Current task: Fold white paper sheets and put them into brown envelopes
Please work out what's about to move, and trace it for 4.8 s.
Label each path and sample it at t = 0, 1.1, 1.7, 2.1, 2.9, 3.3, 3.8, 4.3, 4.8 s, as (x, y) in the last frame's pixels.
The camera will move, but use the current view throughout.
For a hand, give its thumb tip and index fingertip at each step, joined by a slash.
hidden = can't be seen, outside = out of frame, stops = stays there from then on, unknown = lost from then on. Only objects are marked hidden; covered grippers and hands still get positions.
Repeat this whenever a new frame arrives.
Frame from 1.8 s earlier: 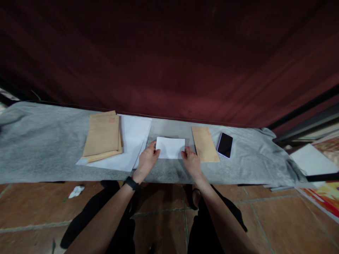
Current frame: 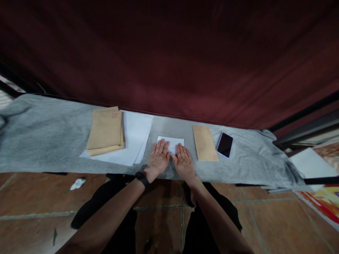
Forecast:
left hand: (168, 154)/(168, 143) (166, 155)/(170, 143) (168, 151)/(168, 141) (166, 149)/(163, 139) (173, 151)/(173, 141) (168, 150)/(167, 140) (167, 150)/(166, 140) (162, 150)/(160, 139) (168, 154)/(168, 143)
right hand: (174, 157)/(177, 147) (167, 150)/(168, 143) (172, 149)/(176, 140) (177, 150)/(181, 141) (178, 150)/(182, 141) (181, 150)/(185, 141) (172, 156)/(175, 145) (179, 155)/(181, 145) (180, 154)/(182, 144)

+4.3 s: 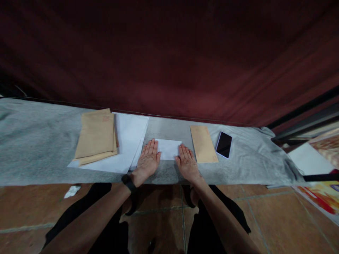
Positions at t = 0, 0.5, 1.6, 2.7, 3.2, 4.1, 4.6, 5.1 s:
folded white paper sheet: (168, 150) (168, 150) (167, 150) (168, 150) (168, 149) (172, 144) (171, 142) (170, 146)
left hand: (159, 154)/(156, 142) (165, 158)/(165, 146) (163, 164)/(160, 150) (166, 152)/(165, 141) (163, 162)/(168, 149) (163, 144)/(162, 142) (162, 144)/(159, 139) (160, 148)/(156, 138)
right hand: (177, 158)/(179, 147) (178, 157)/(180, 147) (174, 164)/(178, 151) (176, 154)/(178, 144) (177, 153)/(178, 144) (183, 148)/(179, 149) (183, 146)/(181, 149) (183, 149)/(184, 143)

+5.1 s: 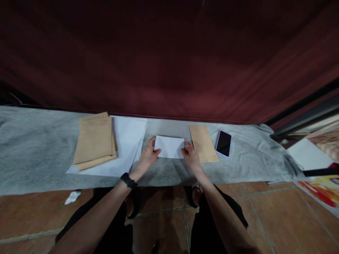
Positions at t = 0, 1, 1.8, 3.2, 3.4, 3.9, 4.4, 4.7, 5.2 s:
left hand: (160, 150)/(156, 140) (173, 158)/(172, 147) (172, 160)/(175, 148) (161, 152)/(158, 141) (168, 155)/(167, 143) (170, 158)/(172, 146) (165, 154)/(163, 143) (162, 154)/(159, 143) (162, 155)/(161, 143)
right hand: (183, 150)/(183, 144) (182, 154)/(181, 148) (170, 153)/(171, 144) (178, 154)/(184, 144) (176, 154)/(180, 143) (172, 158)/(174, 148) (176, 157)/(180, 145) stops

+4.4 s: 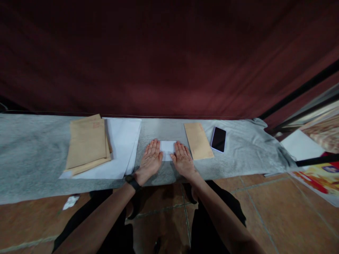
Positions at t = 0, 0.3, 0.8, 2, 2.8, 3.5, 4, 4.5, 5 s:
left hand: (160, 154)/(158, 143) (157, 153)/(154, 143) (157, 155)/(156, 142) (170, 175)/(171, 165) (169, 176)/(170, 164) (159, 166)/(155, 153) (152, 158)/(152, 147) (150, 150)/(150, 137) (168, 165)/(169, 154)
right hand: (172, 155)/(175, 144) (173, 155)/(177, 144) (172, 156)/(175, 144) (152, 163)/(148, 157) (164, 156)/(165, 146) (178, 162)/(177, 152) (174, 146)/(171, 141) (177, 151)/(172, 152) (177, 168)/(171, 166)

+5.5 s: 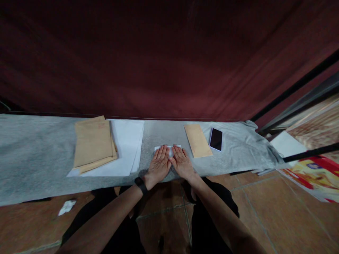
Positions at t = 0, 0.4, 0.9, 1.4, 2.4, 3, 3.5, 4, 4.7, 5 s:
folded white paper sheet: (168, 155) (168, 156) (168, 156) (169, 155) (168, 153) (168, 153) (169, 153) (168, 153) (170, 154) (171, 146)
left hand: (169, 160)/(169, 149) (164, 160)/(161, 148) (163, 160)/(159, 149) (168, 166)/(169, 154) (167, 166)/(171, 155) (165, 166)/(160, 154) (172, 158)/(173, 147) (165, 156)/(162, 146) (160, 152)/(160, 141) (158, 144)/(152, 135)
right hand: (170, 159)/(172, 149) (175, 159)/(177, 148) (178, 160)/(181, 149) (169, 163)/(168, 151) (170, 165)/(170, 153) (175, 170)/(180, 156) (172, 154)/(171, 146) (175, 154)/(177, 144) (177, 152)/(176, 145) (179, 143)/(180, 145)

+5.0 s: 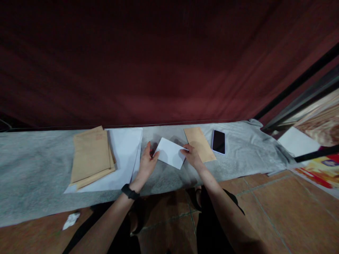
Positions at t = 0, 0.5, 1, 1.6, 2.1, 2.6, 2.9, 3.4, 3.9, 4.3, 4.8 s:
folded white paper sheet: (171, 153) (169, 148) (176, 145) (171, 154) (171, 157) stops
left hand: (158, 152)/(151, 142) (167, 153)/(167, 156) (160, 153)/(164, 146) (157, 161)/(162, 157) (172, 162)/(167, 151) (166, 163)/(167, 151) (165, 162)/(160, 150) (162, 159)/(158, 148) (173, 165)/(173, 153) (169, 161)/(167, 150) (161, 160)/(157, 149)
right hand: (179, 150)/(181, 151) (178, 153)/(176, 151) (188, 140)/(181, 143) (180, 152)/(178, 149) (181, 153)/(182, 142) (169, 164)/(170, 153) (174, 164)/(176, 152) (177, 162)/(179, 151) (174, 164)/(175, 153) (176, 164)/(179, 151) (177, 163)/(181, 151)

